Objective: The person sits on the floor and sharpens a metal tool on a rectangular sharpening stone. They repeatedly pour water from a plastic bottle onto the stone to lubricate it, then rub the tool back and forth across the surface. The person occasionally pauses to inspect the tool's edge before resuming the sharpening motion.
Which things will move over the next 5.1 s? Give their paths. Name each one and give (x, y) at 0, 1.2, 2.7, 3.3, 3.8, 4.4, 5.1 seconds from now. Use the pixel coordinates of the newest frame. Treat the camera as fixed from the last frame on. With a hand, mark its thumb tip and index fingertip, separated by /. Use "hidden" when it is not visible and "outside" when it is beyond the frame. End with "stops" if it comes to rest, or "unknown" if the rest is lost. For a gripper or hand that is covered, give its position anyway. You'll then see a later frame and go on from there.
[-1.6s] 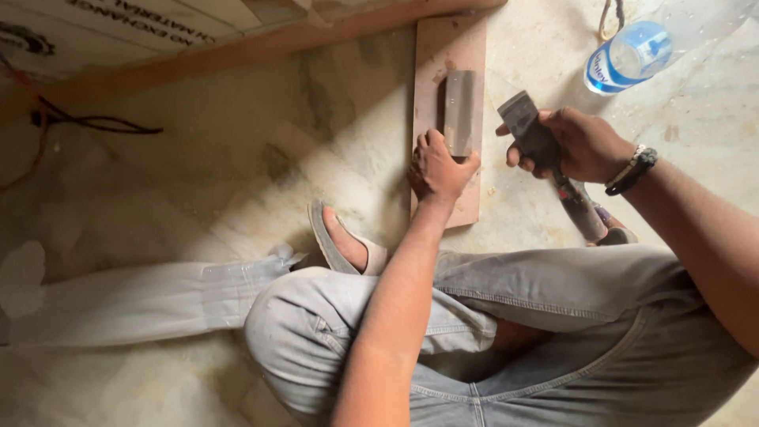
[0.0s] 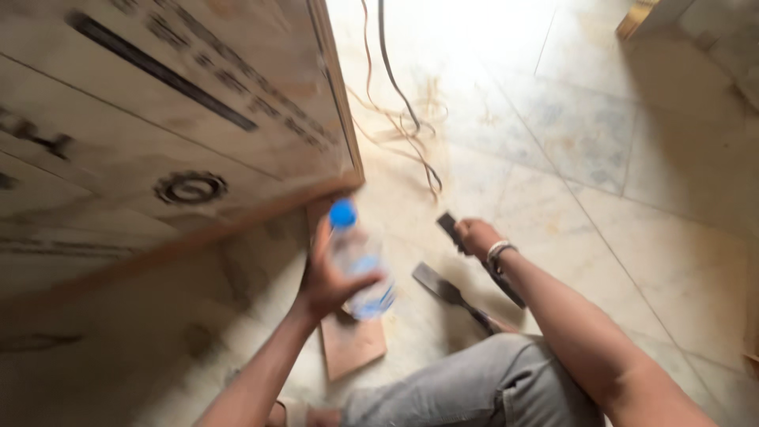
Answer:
clear plastic water bottle with blue label: (359, 267) (305, 324) (247, 323) (255, 323) (259, 319) (277, 306) (294, 305)
blue bottle cap: (343, 215) (337, 289) (387, 264) (386, 265) (387, 263) (359, 276) (336, 293)
left hand: (383, 277)/(352, 219) (324, 339)/(318, 288) (274, 325)/(270, 294) (279, 323)/(282, 297) (277, 318)/(286, 288) (306, 318)/(286, 275) (321, 320)/(299, 276)
right hand: (458, 234)/(460, 239) (342, 302)/(333, 282) (394, 272)/(381, 254) (392, 272)/(380, 255) (393, 270)/(381, 255) (367, 284)/(358, 262) (351, 298)/(339, 276)

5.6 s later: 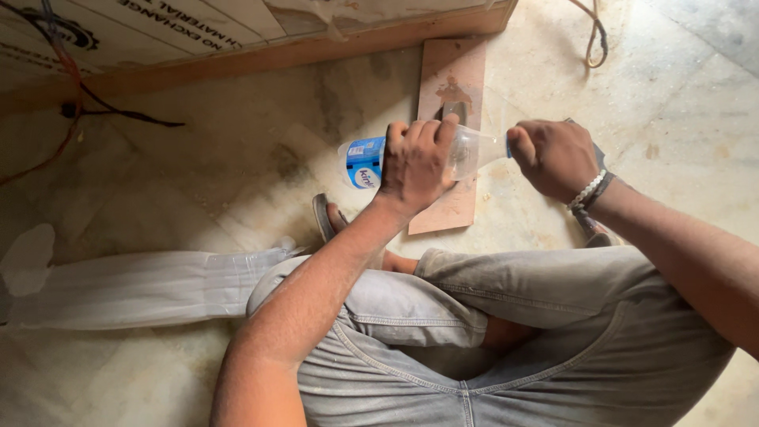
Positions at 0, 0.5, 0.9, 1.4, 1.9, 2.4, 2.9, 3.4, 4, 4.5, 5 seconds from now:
clear plastic water bottle with blue label: (421, 158) (441, 186) (420, 145) (349, 113) (343, 92) stops
blue bottle cap: (510, 145) (500, 124) (491, 107) (324, 81) (317, 56) stops
dark-bladed chisel with wooden handle: hidden hidden hidden (615, 177) (580, 155) (544, 189) (537, 173) (534, 133) (547, 148) (547, 157) (546, 133)
left hand: (450, 168)/(453, 118) (466, 212)/(468, 149) (454, 155)/(431, 106) (375, 122)/(322, 98) (415, 204)/(371, 163) (473, 260)/(485, 180) (474, 219)/(466, 138) (479, 190)/(466, 118) (480, 206)/(468, 132) (474, 215)/(466, 135) (479, 200)/(468, 119)
right hand: (509, 131)/(523, 156) (508, 149)/(531, 154) (524, 112)/(524, 121) (591, 177)/(613, 150) (576, 141)/(576, 120) (505, 159)/(504, 177) (490, 169)/(477, 143) (485, 142)/(470, 118) (490, 150)/(468, 133) (491, 162)/(469, 143) (494, 145)/(473, 127)

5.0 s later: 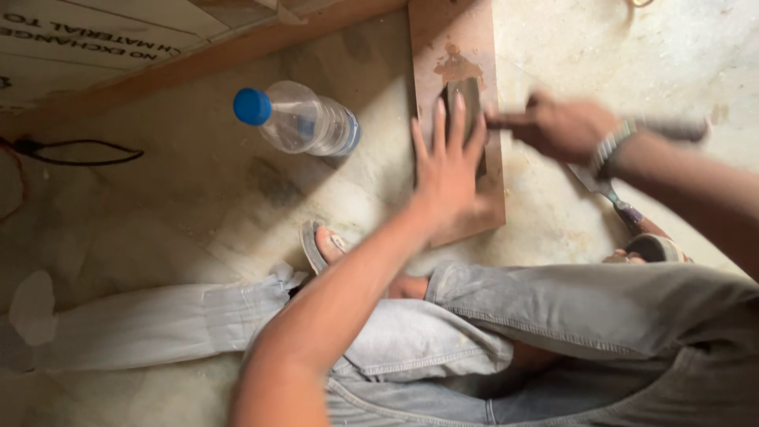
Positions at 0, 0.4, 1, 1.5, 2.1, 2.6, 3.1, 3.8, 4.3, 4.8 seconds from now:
dark-bladed chisel with wooden handle: (581, 123) (586, 126) (583, 94) (587, 134) (587, 103) (586, 109) (570, 108) (580, 131) (572, 120) (587, 124)
left hand: (498, 214)/(479, 114) (496, 213)/(481, 117) (506, 200)/(480, 99) (496, 232)/(483, 134) (501, 202)/(488, 106) (516, 193)/(502, 107) (492, 150)/(501, 118) (486, 159)/(498, 125) (493, 150)/(494, 115) (521, 211)/(499, 123)
right hand: (514, 143)/(485, 121) (516, 148)/(487, 125) (514, 123)/(487, 100) (519, 152)/(489, 133) (533, 124)/(501, 104) (538, 127)/(511, 107) (525, 130)/(529, 110) (532, 150)/(504, 136) (525, 135)/(498, 115) (535, 161)/(508, 146)

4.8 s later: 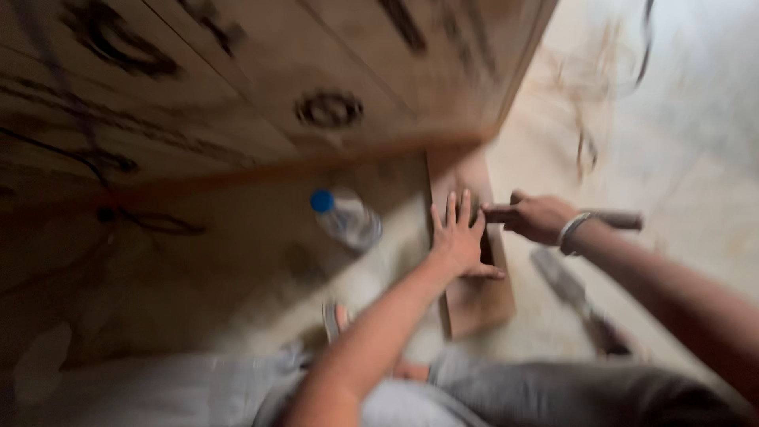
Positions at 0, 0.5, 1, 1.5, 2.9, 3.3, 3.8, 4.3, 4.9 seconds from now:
dark-bladed chisel with wooden handle: (551, 217) (561, 244) (573, 251) (574, 232) (593, 246) (591, 281) (564, 283) stops
rectangular sharpening stone: (472, 229) (472, 229) (472, 229) (472, 229) (475, 214) stops
left hand: (502, 288)/(480, 213) (500, 308)/(480, 230) (497, 325)/(488, 241) (504, 307)/(488, 229) (499, 245)/(453, 204) (498, 259)/(477, 225) (510, 263)/(515, 237) (503, 262)/(507, 238) (496, 260)/(495, 240)
right hand: (513, 246)/(489, 232) (513, 252)/(486, 236) (517, 257)/(493, 243) (520, 247)/(513, 225) (560, 211)/(541, 222) (575, 233)/(543, 263) (541, 243)/(523, 277) (536, 246)/(518, 277) (528, 252)/(516, 279)

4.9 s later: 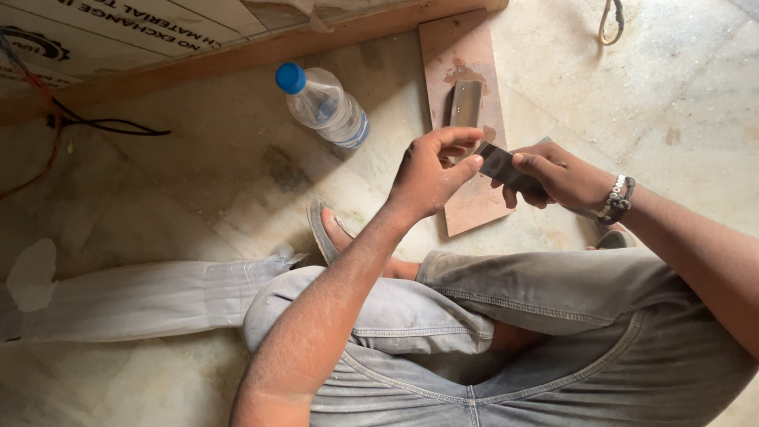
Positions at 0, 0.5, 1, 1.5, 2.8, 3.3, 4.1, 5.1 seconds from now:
dark-bladed chisel with wooden handle: (549, 192) (548, 195) (550, 193) (558, 177) (571, 113) (574, 148) (575, 145) (571, 127)
left hand: (477, 162)/(479, 141) (479, 165)/(481, 147) (478, 164)/(473, 153) (474, 159)/(450, 129) (490, 150)/(452, 128) stops
right hand: (514, 153)/(498, 187) (512, 159)/(498, 190) (510, 158)/(499, 190) (528, 132)/(515, 157) (496, 126)/(483, 105) (496, 144)/(482, 126) (497, 135)/(487, 114) (492, 130)/(476, 117)

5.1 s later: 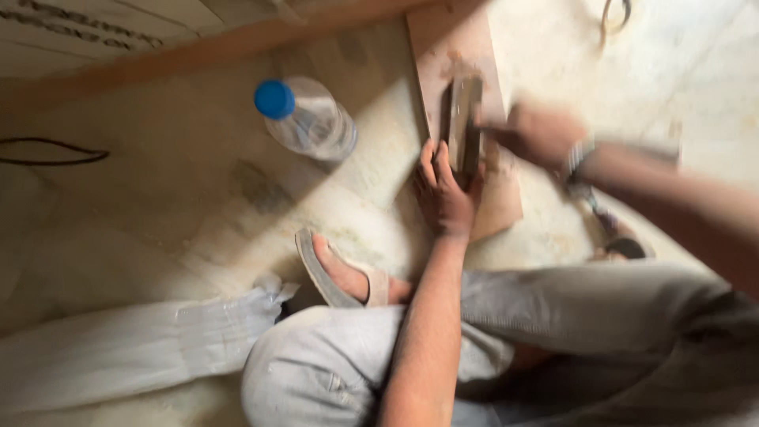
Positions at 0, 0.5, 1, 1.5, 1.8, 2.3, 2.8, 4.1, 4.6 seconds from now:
dark-bladed chisel with wooden handle: (575, 141) (577, 178) (579, 119) (573, 132) (577, 130) (579, 125) (577, 155) (571, 180) (572, 177)
rectangular sharpening stone: (465, 123) (471, 123) (473, 123) (478, 140) (481, 132) (480, 135) (483, 130) (471, 126) (467, 123)
left hand: (486, 164)/(442, 141) (487, 164)/(445, 141) (489, 167)/(447, 144) (496, 177)/(456, 154) (498, 173)/(457, 151) (500, 173)/(458, 150) (504, 173)/(458, 147) (485, 162)/(447, 142) (484, 163)/(443, 142)
right hand: (488, 142)/(470, 127) (493, 164)/(478, 146) (498, 128)/(487, 106) (503, 129)/(492, 112) (503, 136)/(490, 108) (509, 129)/(493, 104) (503, 154)/(485, 130) (495, 168)/(476, 149) (489, 162)/(475, 142)

